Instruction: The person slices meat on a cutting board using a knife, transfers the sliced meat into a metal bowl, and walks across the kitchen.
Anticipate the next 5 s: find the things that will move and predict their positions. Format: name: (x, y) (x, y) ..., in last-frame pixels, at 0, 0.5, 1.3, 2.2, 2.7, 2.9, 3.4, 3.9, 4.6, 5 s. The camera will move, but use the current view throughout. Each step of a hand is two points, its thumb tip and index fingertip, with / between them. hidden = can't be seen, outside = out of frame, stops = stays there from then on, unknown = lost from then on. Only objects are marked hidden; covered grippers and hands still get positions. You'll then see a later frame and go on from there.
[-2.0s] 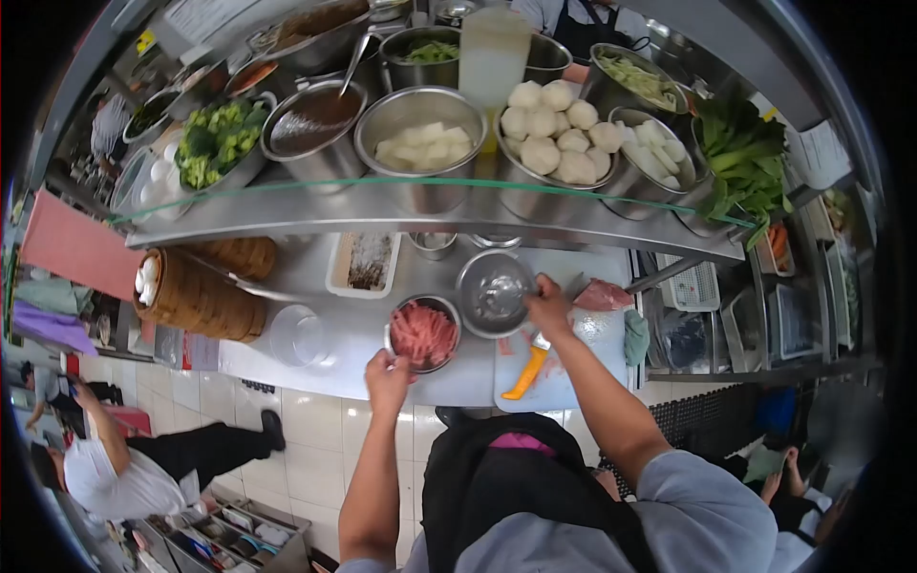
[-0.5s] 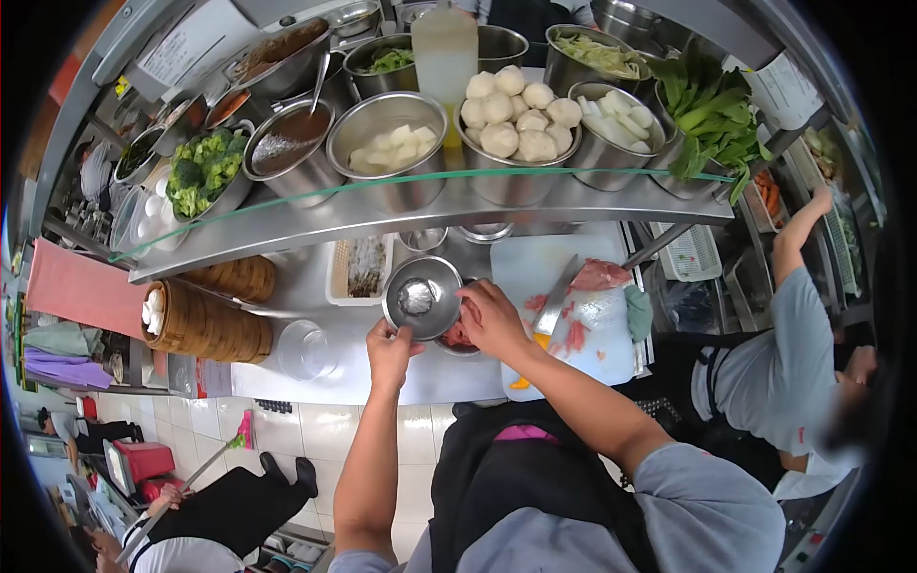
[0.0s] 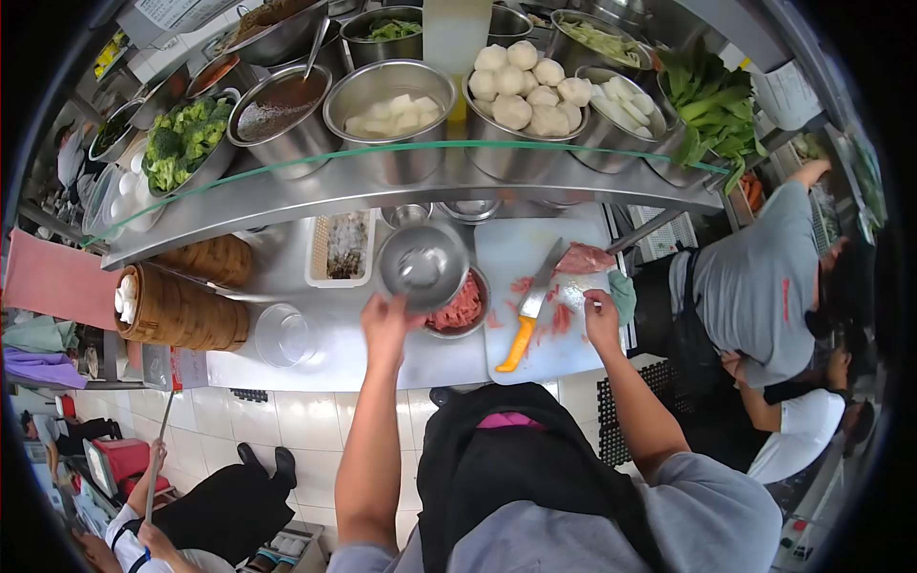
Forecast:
empty steel bowl: (423, 266) (478, 201) stops
knife with yellow handle: (532, 305) (532, 305) (532, 335) (565, 350) (538, 375) (530, 380) (444, 382) (495, 361) (551, 377) (473, 409)
handful of raw meat strips: (553, 315) (553, 315) (524, 308) (543, 322) (515, 334) (524, 340) (470, 288) hidden hidden hidden
left hand: (402, 287)/(402, 289) (522, 303)/(515, 303) (504, 385)/(494, 362) (518, 398)/(514, 378) (506, 412)/(497, 397) (504, 415)/(494, 398) (449, 429)/(431, 415) (473, 416)/(462, 401) (516, 407)/(514, 408) (447, 450)/(448, 451)
right hand: (587, 297)/(585, 290) (585, 335)/(589, 314) (546, 302)/(540, 283) (557, 310)/(559, 284) (512, 345)/(514, 335) (522, 340)/(526, 335) (462, 282)/(468, 277) (518, 269)/(519, 266) (537, 330)/(537, 322) (500, 269)/(497, 245)

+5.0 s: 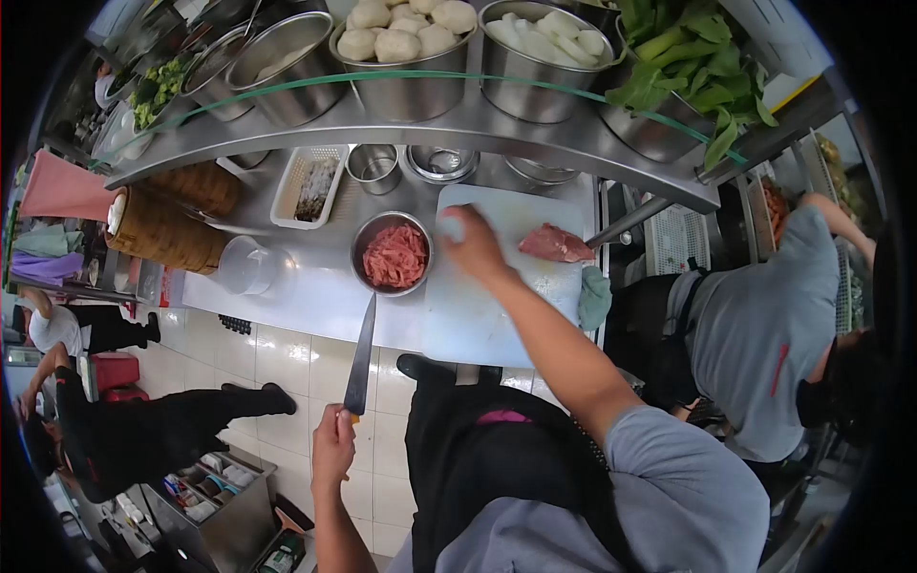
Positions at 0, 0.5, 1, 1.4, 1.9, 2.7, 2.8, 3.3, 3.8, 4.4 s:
knife with yellow handle: (360, 368) (452, 335) (454, 323) (463, 337) (469, 334) (462, 333) (468, 322) (473, 326) (465, 336) (451, 313)
chunk of raw meat: (555, 245) (534, 266) (500, 303) (496, 303) (499, 303) (500, 303) (500, 302) (501, 304) (502, 303) (485, 305)
left hand: (345, 407)/(349, 410) (437, 368)/(425, 362) (439, 367)/(430, 357) (448, 371)/(443, 364) (452, 377)/(446, 371) (447, 373)/(438, 370) (449, 365)/(439, 362) (453, 372)/(447, 366) (449, 374)/(441, 366) (433, 345)/(426, 337)
right hand: (446, 234)/(445, 208) (538, 275)/(531, 244) (505, 317)/(497, 286) (502, 315)/(493, 287) (504, 314)/(493, 286) (504, 315)/(497, 289) (504, 315)/(498, 289) (503, 313)/(496, 286) (503, 314)/(498, 287) (482, 317)/(482, 289)

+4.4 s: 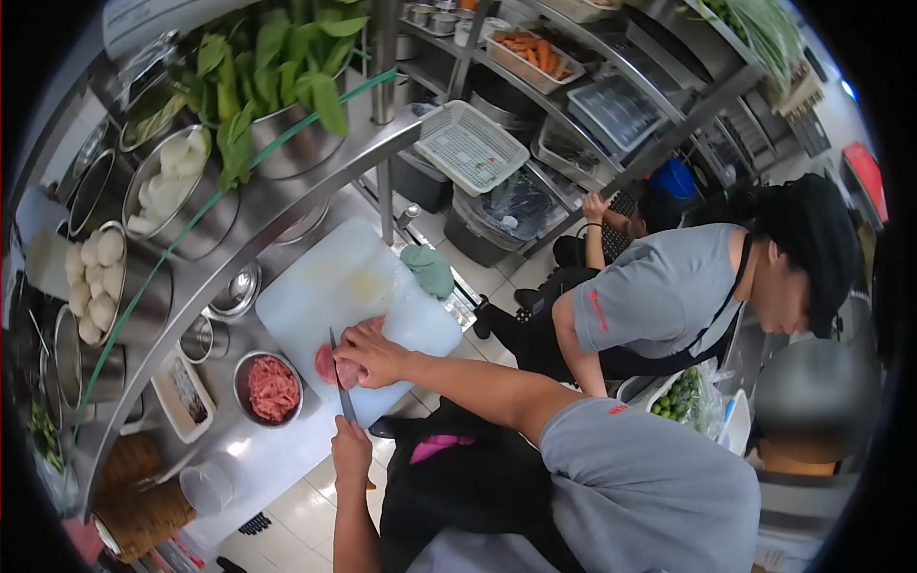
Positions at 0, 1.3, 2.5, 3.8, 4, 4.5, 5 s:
knife with yellow handle: (342, 387) (347, 388) (348, 384) (350, 402) (350, 406) (343, 368) (349, 399)
left hand: (354, 420)/(346, 420) (356, 420)/(346, 415) (370, 412)/(366, 412) (371, 449)/(365, 447) (373, 451)/(364, 454) (359, 405)/(353, 403) (369, 438)/(364, 442)

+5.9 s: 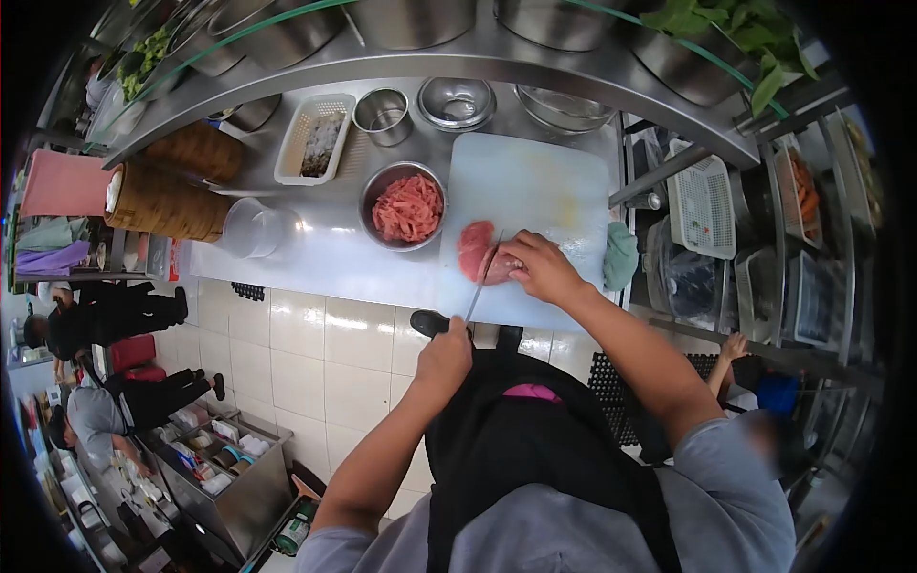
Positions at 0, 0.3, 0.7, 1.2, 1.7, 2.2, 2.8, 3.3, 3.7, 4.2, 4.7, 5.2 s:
knife with yellow handle: (479, 289) (485, 270) (479, 292) (491, 265) (484, 288) (496, 261) (491, 270) (485, 268) (486, 290) (495, 269) (487, 283) (483, 291)
chunk of raw meat: (500, 266) (504, 264) (506, 264) (507, 263) (509, 264) (511, 262) (509, 267) (511, 261) (514, 264) (517, 264) (537, 248) (537, 248)
left hand: (462, 332)/(454, 327) (470, 309)/(462, 309) (460, 339)/(448, 332) (479, 307)/(469, 305) (465, 332)/(452, 329) (486, 303)/(474, 299) (475, 305)/(465, 305) (473, 314)/(460, 313) (468, 332)/(455, 331) (482, 311)/(473, 307) (481, 307)/(470, 307) (477, 312)/(465, 312)
right hand: (517, 272)/(503, 249) (517, 273)/(505, 251) (517, 271)/(507, 249) (517, 271)/(510, 249) (516, 271)/(513, 250) (518, 271)/(511, 249) (518, 273)/(500, 245) (523, 266)/(514, 234) (524, 267)/(517, 248) (523, 267)/(516, 250) (513, 279)/(494, 267) (499, 283)/(484, 283)

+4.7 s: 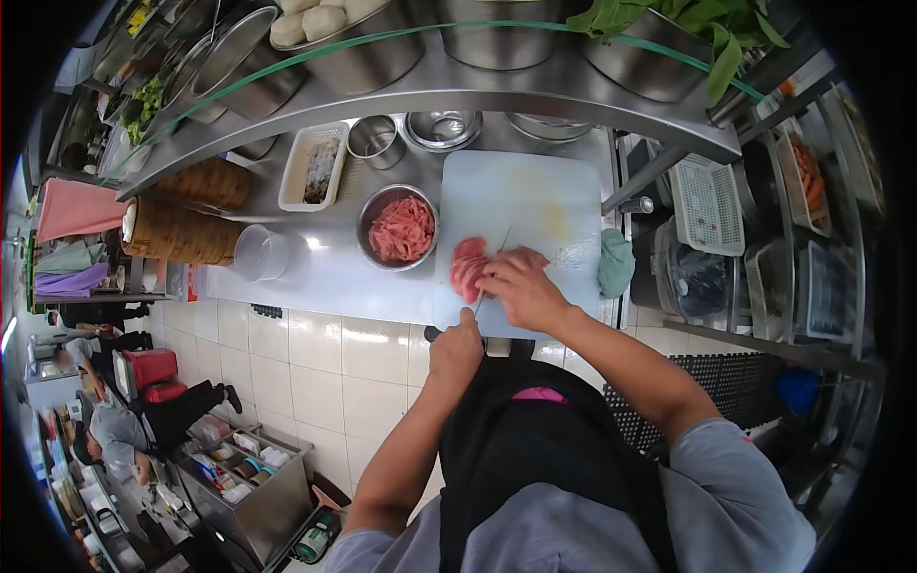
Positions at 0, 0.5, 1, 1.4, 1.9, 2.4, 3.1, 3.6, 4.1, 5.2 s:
knife with yellow handle: (480, 298) (476, 306) (476, 303) (480, 297) (473, 294) (464, 274) (480, 311) (494, 272) (490, 284) (471, 308)
chunk of raw meat: (524, 262) (525, 261) (497, 278) (504, 267) (500, 273) (507, 269) (503, 278) (504, 280) (506, 277) (571, 228)
left hand: (475, 322)/(464, 322) (471, 327)/(459, 327) (468, 327)/(457, 328) (469, 330)/(456, 329) (466, 326)/(454, 326) (457, 321)/(447, 322) (462, 354)/(453, 356) (482, 310)/(475, 308) (479, 326)/(469, 326) (465, 327)/(468, 339)
right hand: (503, 293)/(482, 282) (490, 298)/(475, 298) (482, 256)/(476, 252) (503, 274)/(499, 270) (491, 264)/(490, 260) (514, 257)/(507, 246) (517, 279)/(510, 265) (517, 279)/(506, 262) (517, 281)/(507, 265) (517, 273)/(516, 257)

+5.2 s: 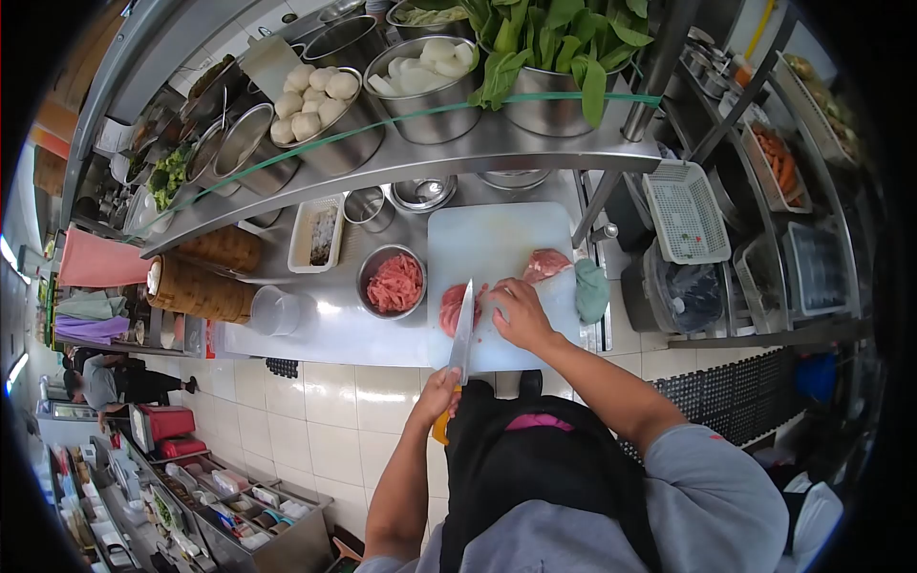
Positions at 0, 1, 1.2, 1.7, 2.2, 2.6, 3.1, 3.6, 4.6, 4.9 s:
knife with yellow handle: (461, 347) (401, 377) (401, 381) (405, 376) (433, 368) (434, 354) (438, 370) (443, 353) (453, 334) (454, 320)
left hand: (458, 364)/(462, 376) (407, 391)/(417, 402) (407, 393)/(417, 404) (411, 389)/(421, 399) (437, 385)/(442, 397) (438, 372)/(443, 385) (443, 389)/(447, 402) (445, 385)/(436, 387) (445, 367)/(438, 365) (444, 354)/(437, 352)
right hand: (496, 309)/(493, 295) (460, 273)/(459, 268) (424, 262)/(422, 249) (450, 319)/(441, 305) (468, 308)/(460, 274) (468, 304)/(460, 276) (468, 303)/(459, 275) (469, 304)/(466, 278) stops

